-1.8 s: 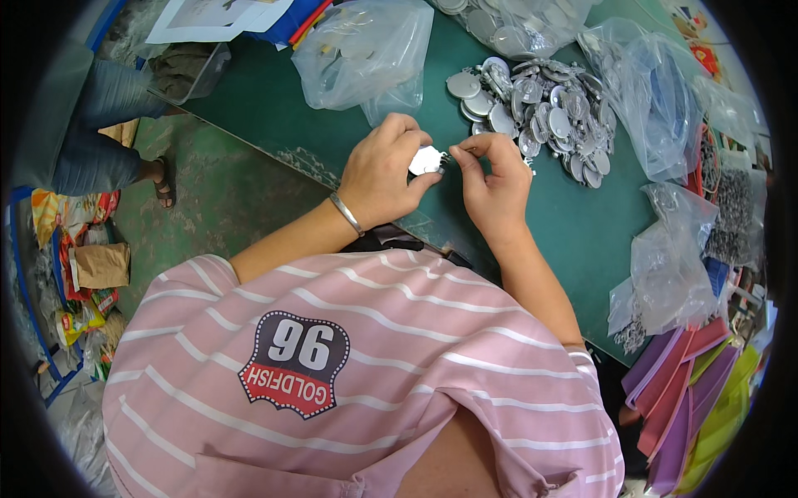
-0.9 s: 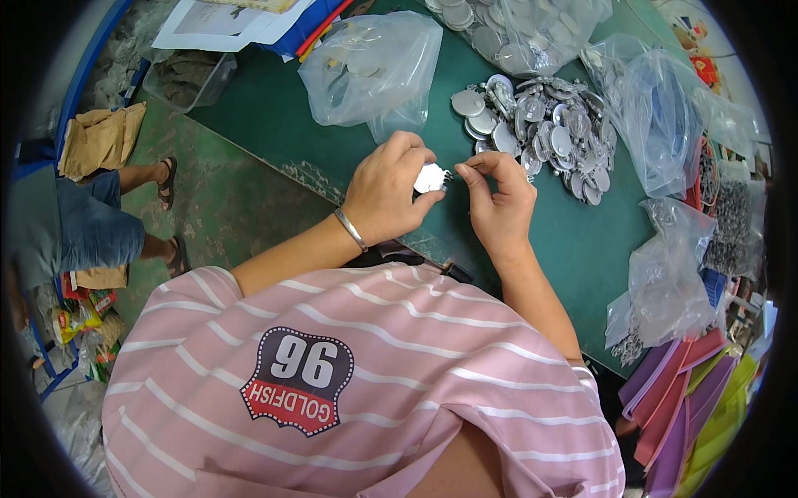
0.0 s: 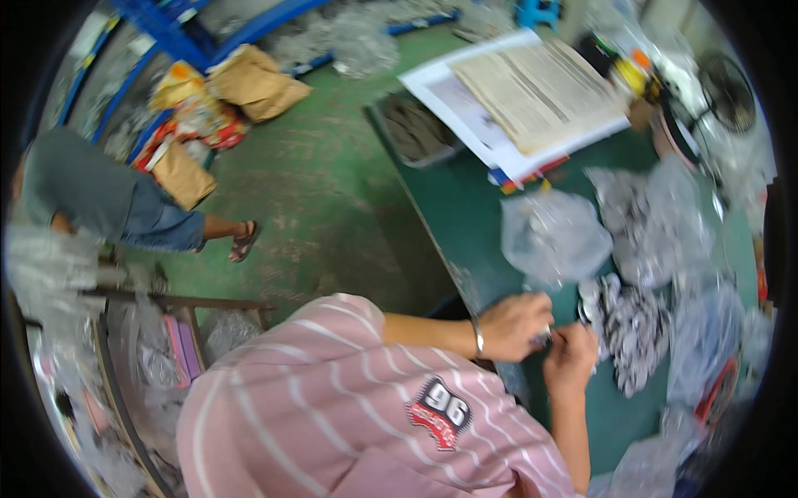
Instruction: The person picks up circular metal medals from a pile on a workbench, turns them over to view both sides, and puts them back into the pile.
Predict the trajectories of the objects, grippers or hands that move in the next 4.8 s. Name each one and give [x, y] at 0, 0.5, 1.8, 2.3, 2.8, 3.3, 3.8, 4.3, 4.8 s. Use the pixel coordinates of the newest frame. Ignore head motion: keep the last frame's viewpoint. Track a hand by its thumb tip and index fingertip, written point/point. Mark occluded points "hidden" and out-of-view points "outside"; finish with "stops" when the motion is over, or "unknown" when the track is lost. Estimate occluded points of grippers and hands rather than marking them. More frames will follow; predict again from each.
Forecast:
round silver medal: [541, 336] [542, 330] [543, 359] [543, 332] [541, 333] [541, 332] [537, 331] [536, 333] [538, 326]
thin metal pin tool: hidden hidden hidden [589, 355] [579, 349] [578, 348] [574, 351] [578, 347] [571, 341]
left hand: [536, 343]/[547, 322] [535, 338]/[543, 320] [534, 362]/[546, 362] [556, 335]/[550, 340] [555, 338]/[547, 342] [554, 338]/[544, 342] [548, 339]/[538, 342] [540, 343]/[545, 336] [532, 338]/[546, 315]
right hand: [560, 336]/[561, 339] [562, 331]/[565, 335] [608, 314]/[607, 315] [583, 345]/[592, 349] [573, 346]/[584, 352] [573, 344]/[582, 350] [567, 345]/[575, 351] [574, 342]/[581, 348] [573, 338]/[576, 345]

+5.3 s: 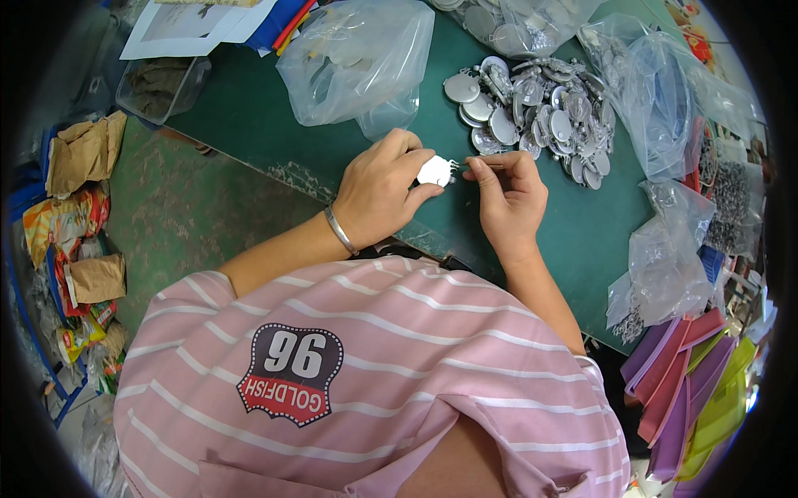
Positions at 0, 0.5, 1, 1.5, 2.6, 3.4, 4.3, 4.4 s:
left hand: [433, 191]/[432, 156] [434, 189]/[432, 155] [438, 196]/[450, 172] unknown
right hand: [476, 161]/[484, 167] [474, 155]/[484, 160] [460, 164]/[471, 158] [451, 158]/[463, 159] [453, 161]/[463, 160] [449, 165]/[461, 164] [443, 169]/[454, 166] [447, 164]/[457, 163]

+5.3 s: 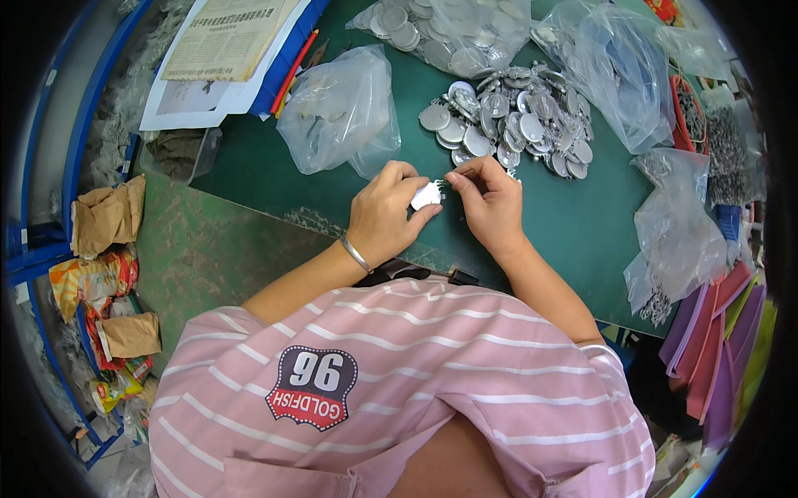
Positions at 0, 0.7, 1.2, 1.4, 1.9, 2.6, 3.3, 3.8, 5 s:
round silver medal: [426, 195] [427, 195] [433, 198] [435, 196] [436, 197] [439, 195] [461, 197] [461, 199] hidden
left hand: [433, 207]/[424, 181] [433, 211]/[426, 184] [441, 210]/[432, 190] [443, 209]/[434, 189] [442, 212]/[435, 186] [428, 177]/[436, 189] [453, 180]/[457, 191] [454, 186]/[459, 193] [473, 173]/[484, 135]
right hand: [454, 175]/[462, 174] [446, 175]/[453, 173] [446, 175]/[454, 175] [450, 159]/[456, 158] [332, 31]/[319, 25] [466, 188]/[458, 179] [488, 195]/[477, 185] [485, 195]/[477, 189] [518, 190]/[524, 185]

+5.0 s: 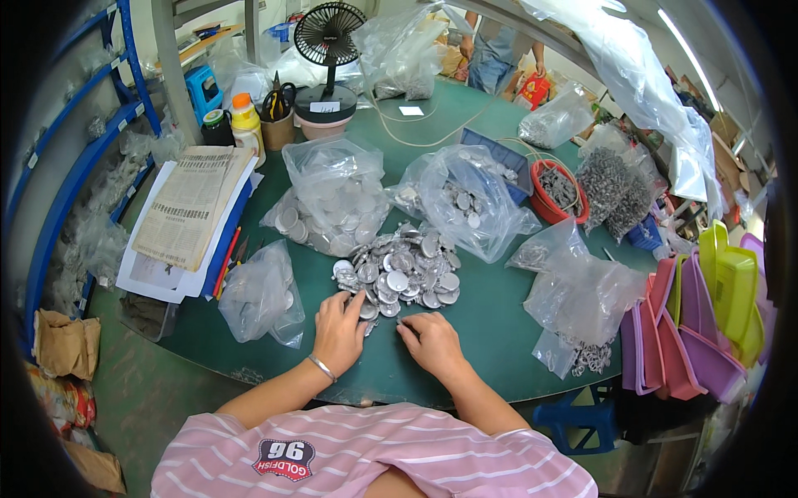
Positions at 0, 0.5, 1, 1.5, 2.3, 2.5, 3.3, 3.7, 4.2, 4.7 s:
round silver medal: hidden [426, 327] [408, 335] [405, 333] [385, 337] [383, 336] [370, 334] [368, 331] [367, 330] [370, 339]
round silver medal: hidden [402, 334] [402, 334] [402, 334] [402, 334] [402, 334] [401, 332] [400, 333] [399, 332] [375, 338]
left hand: [364, 326]/[363, 297] [394, 338]/[394, 324] [392, 334]/[395, 327] [389, 330]/[392, 323] [349, 298]/[393, 322] [342, 297]/[390, 320] [387, 338]/[381, 323] [382, 332]/[376, 319] [380, 328]/[376, 318] [375, 330]/[380, 323]
right hand: [402, 329]/[407, 324] [440, 326]/[435, 324] [425, 340]/[418, 335] [420, 339]/[414, 333] [428, 325]/[428, 320] [408, 345]/[412, 328] [418, 330]/[411, 327] [415, 337]/[409, 333] [416, 337]/[408, 334] [407, 328]/[410, 321]

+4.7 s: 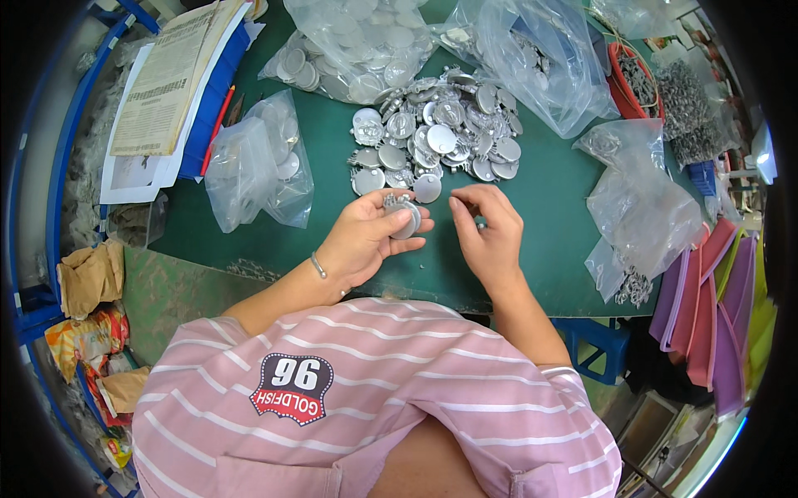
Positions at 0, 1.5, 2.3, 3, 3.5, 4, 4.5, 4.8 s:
round silver medal: [399, 218] hidden [395, 213] [401, 235] [388, 219] [390, 227] [390, 224] [398, 223]
round silver medal: [426, 188] [433, 197] [405, 210] stops
round silver medal: hidden hidden hidden [429, 184] [431, 199] [437, 192] [434, 191] [408, 202]
right hand: [449, 207]/[454, 198] [458, 199]/[442, 190] [448, 155]/[454, 145] [448, 182]/[458, 151] [453, 189]/[442, 189] [463, 187]/[449, 185] [458, 191]/[447, 185] [428, 215]/[427, 203]

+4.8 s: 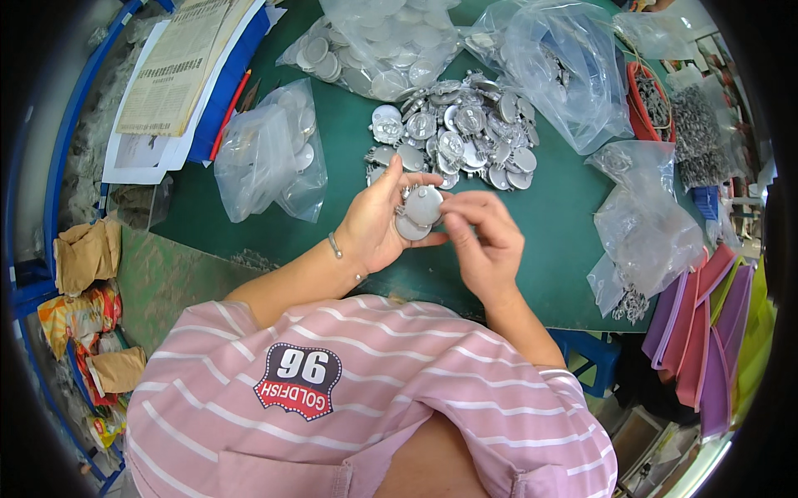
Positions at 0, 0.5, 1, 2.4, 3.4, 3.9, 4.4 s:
round silver medal: [424, 204] [432, 201] [456, 203] hidden hidden hidden hidden
round silver medal: hidden hidden hidden [455, 158] [434, 180] [435, 187] [433, 188]
round silver medal: hidden hidden hidden hidden [495, 176] [478, 197] [478, 201]
left hand: [391, 154]/[438, 180] [385, 150]/[440, 180] [425, 184]/[461, 194] [414, 183]/[430, 198] [375, 133]/[445, 159] [374, 137]/[446, 164] [374, 140]/[447, 166]
right hand: [444, 220]/[444, 207] [431, 228]/[441, 200] [440, 222]/[443, 182] [470, 166]/[473, 159] [500, 176]/[507, 156] [488, 207]/[492, 182] [489, 211]/[487, 190]

